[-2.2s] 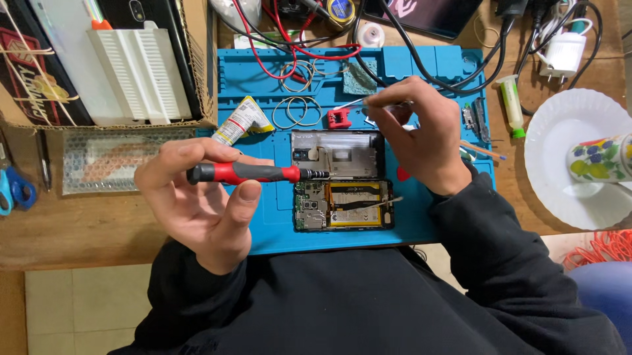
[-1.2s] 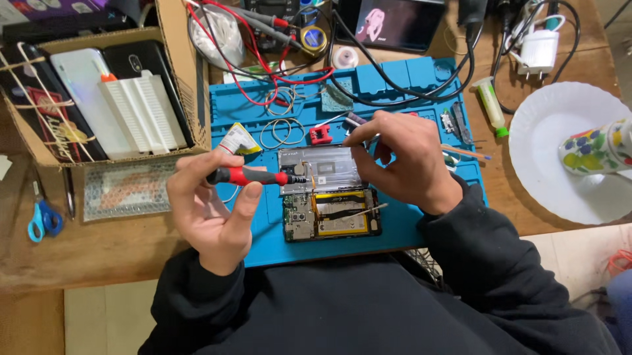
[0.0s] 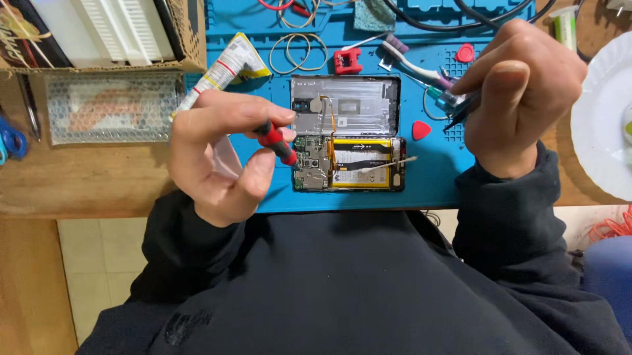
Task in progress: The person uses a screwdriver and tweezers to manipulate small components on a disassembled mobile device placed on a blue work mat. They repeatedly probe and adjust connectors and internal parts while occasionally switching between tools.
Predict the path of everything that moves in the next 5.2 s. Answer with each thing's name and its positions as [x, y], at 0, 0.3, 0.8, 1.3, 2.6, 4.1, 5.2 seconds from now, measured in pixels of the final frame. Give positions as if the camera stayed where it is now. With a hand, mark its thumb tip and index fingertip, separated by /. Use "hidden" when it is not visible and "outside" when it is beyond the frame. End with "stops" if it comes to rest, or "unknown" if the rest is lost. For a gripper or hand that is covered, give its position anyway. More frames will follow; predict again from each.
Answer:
red and black screwdriver: [278, 144] [278, 146] [272, 116] [267, 130] [268, 138] [267, 133] [248, 123]
curved metal tweezers: [466, 109] [464, 110] [463, 110] [462, 109] [463, 109] [419, 134] [385, 104]
left hand: [266, 148]/[262, 115] [265, 148]/[259, 114] [256, 122]/[226, 84] [270, 132]/[244, 102] [264, 139]/[244, 111] [290, 126]/[296, 87] [268, 111]/[284, 84]
right hand: [512, 79]/[459, 84] [517, 73]/[460, 89] [513, 75]/[463, 81] [505, 79]/[461, 79] [506, 73]/[462, 80] [441, 137]/[419, 124] [422, 106]/[414, 108]

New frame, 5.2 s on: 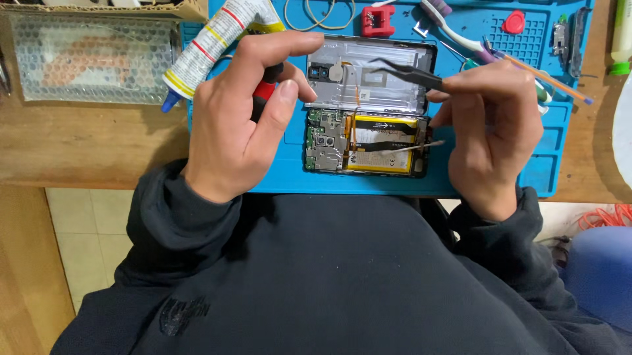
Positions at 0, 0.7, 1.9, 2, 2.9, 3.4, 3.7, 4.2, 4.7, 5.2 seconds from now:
red and black screwdriver: [264, 93] [288, 106] hidden hidden hidden hidden hidden hidden hidden [290, 96]
curved metal tweezers: [423, 79] [440, 105] [414, 122] [417, 120] [426, 122] [421, 113] stops
left hand: [290, 79]/[310, 45] [306, 102]/[339, 70] [326, 140]/[394, 107] [327, 135]/[390, 108] [330, 141]/[396, 108] [323, 118]/[380, 82] [305, 121]/[369, 81] [317, 109]/[373, 78] [318, 116]/[368, 81] [295, 96]/[347, 69]
right hand: [468, 84]/[458, 86] [449, 108]/[485, 109] [455, 127]/[445, 122] [451, 125]/[445, 118] [454, 128]/[447, 119] [451, 122]/[448, 115] [449, 115]/[447, 115] [450, 116]/[448, 116] [452, 121]/[448, 115] [449, 116]/[450, 114]

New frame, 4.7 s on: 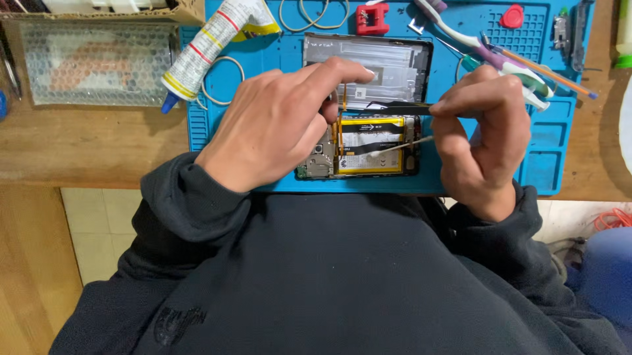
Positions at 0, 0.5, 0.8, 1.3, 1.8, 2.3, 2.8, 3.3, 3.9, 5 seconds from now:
red and black screwdriver: hidden [282, 94] [200, 82] [195, 136] [205, 104] [252, 102] [211, 98] [272, 91] [270, 95] [296, 107]
curved metal tweezers: [409, 107] [410, 109] [405, 104] [416, 100] [444, 83] [480, 87] [469, 99] [449, 108] stops
left hand: [312, 114]/[361, 79] [287, 94]/[336, 66] [225, 62]/[248, 50] [143, 117]/[166, 111] [224, 106]/[226, 60] [262, 125]/[294, 95] [222, 117]/[282, 97] [279, 106]/[287, 55] [275, 120]/[291, 115] [319, 171]/[326, 114]
right hand: [446, 117]/[443, 111] [443, 111]/[445, 110] [437, 108]/[442, 110] [418, 108]/[455, 107] [456, 96]/[485, 108] [491, 95]/[503, 109] [481, 115]/[480, 114] [346, 170]/[369, 140] [326, 183]/[357, 123] [327, 177]/[360, 115]

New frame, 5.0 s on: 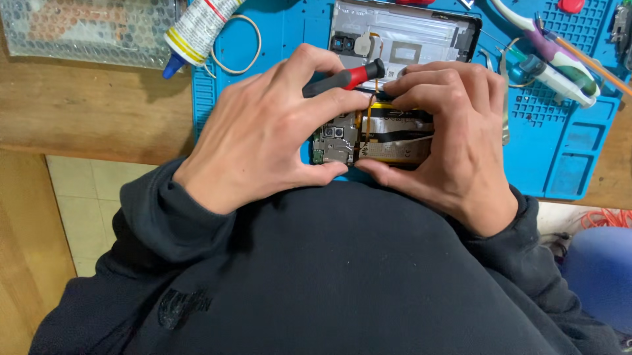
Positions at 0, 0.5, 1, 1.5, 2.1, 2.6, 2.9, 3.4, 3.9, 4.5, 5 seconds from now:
red and black screwdriver: [326, 85] [342, 89] [347, 89] [329, 92] [341, 49] [282, 57] [294, 59] [307, 72] [414, 143] [523, 116] [529, 82]
opened phone body with yellow-edged battery: [377, 134] [378, 132] [379, 133] [380, 131] [376, 127] [373, 125] [373, 124] [374, 125] [387, 131] [405, 138] [405, 138]
left hand: [344, 159]/[361, 96] [348, 154]/[354, 125] [350, 154]/[351, 126] [339, 134]/[370, 95] [348, 160]/[353, 59] [272, 95]/[311, 39] [280, 97]/[305, 75] [284, 99]/[305, 101] [415, 144]/[379, 142] [339, 161]/[363, 60] [330, 168]/[359, 84]
right hand: [355, 168]/[402, 101] [358, 163]/[403, 98] [358, 161]/[406, 95] [357, 166]/[401, 106] [352, 169]/[386, 105] [341, 163]/[376, 97] [343, 163]/[371, 103] [343, 164]/[376, 111] [398, 161]/[427, 113] [506, 132]/[591, 92] [524, 95]/[619, 60]

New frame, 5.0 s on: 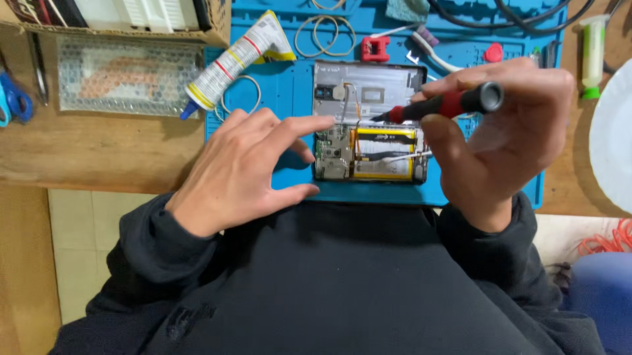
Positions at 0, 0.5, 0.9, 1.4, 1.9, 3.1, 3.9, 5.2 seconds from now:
red and black screwdriver: [431, 107] [381, 103] [371, 110] [376, 109] [372, 104] [364, 116] hidden hidden
left hand: [313, 189]/[329, 120] [330, 181]/[320, 130] [334, 177]/[322, 134] [330, 185]/[328, 128] [334, 189]/[324, 127] [333, 186]/[324, 129] [340, 139]/[341, 122] [336, 151]/[344, 163]
right hand: [428, 115]/[479, 91] [386, 103]/[429, 72] [378, 115]/[414, 77] [382, 110]/[426, 68] [384, 102]/[431, 69] [377, 117]/[419, 84] [347, 192]/[346, 128] [481, 106]/[475, 78]

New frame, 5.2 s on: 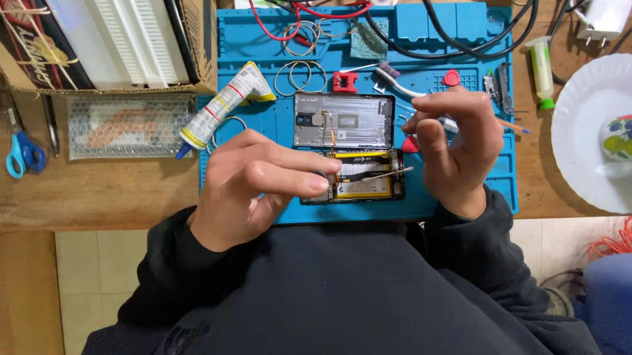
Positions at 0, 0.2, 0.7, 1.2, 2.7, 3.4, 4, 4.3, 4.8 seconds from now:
red and black screwdriver: hidden [318, 175] [311, 164] [313, 168] [300, 172] [303, 174] [310, 175] [302, 168] [307, 170]
left hand: [306, 176]/[313, 185] [314, 180]/[314, 186] [299, 173]/[306, 177] [314, 188]/[302, 166] [314, 179]/[276, 168] [298, 176]/[283, 174] [306, 177]/[295, 176] [300, 185]/[283, 164] [299, 181]/[289, 169]
right hand: [429, 127]/[424, 104] [425, 129]/[425, 105] [421, 127]/[419, 107] [412, 127]/[407, 113] [396, 128]/[393, 121] [392, 127]/[389, 125] [390, 126]/[387, 126] stops

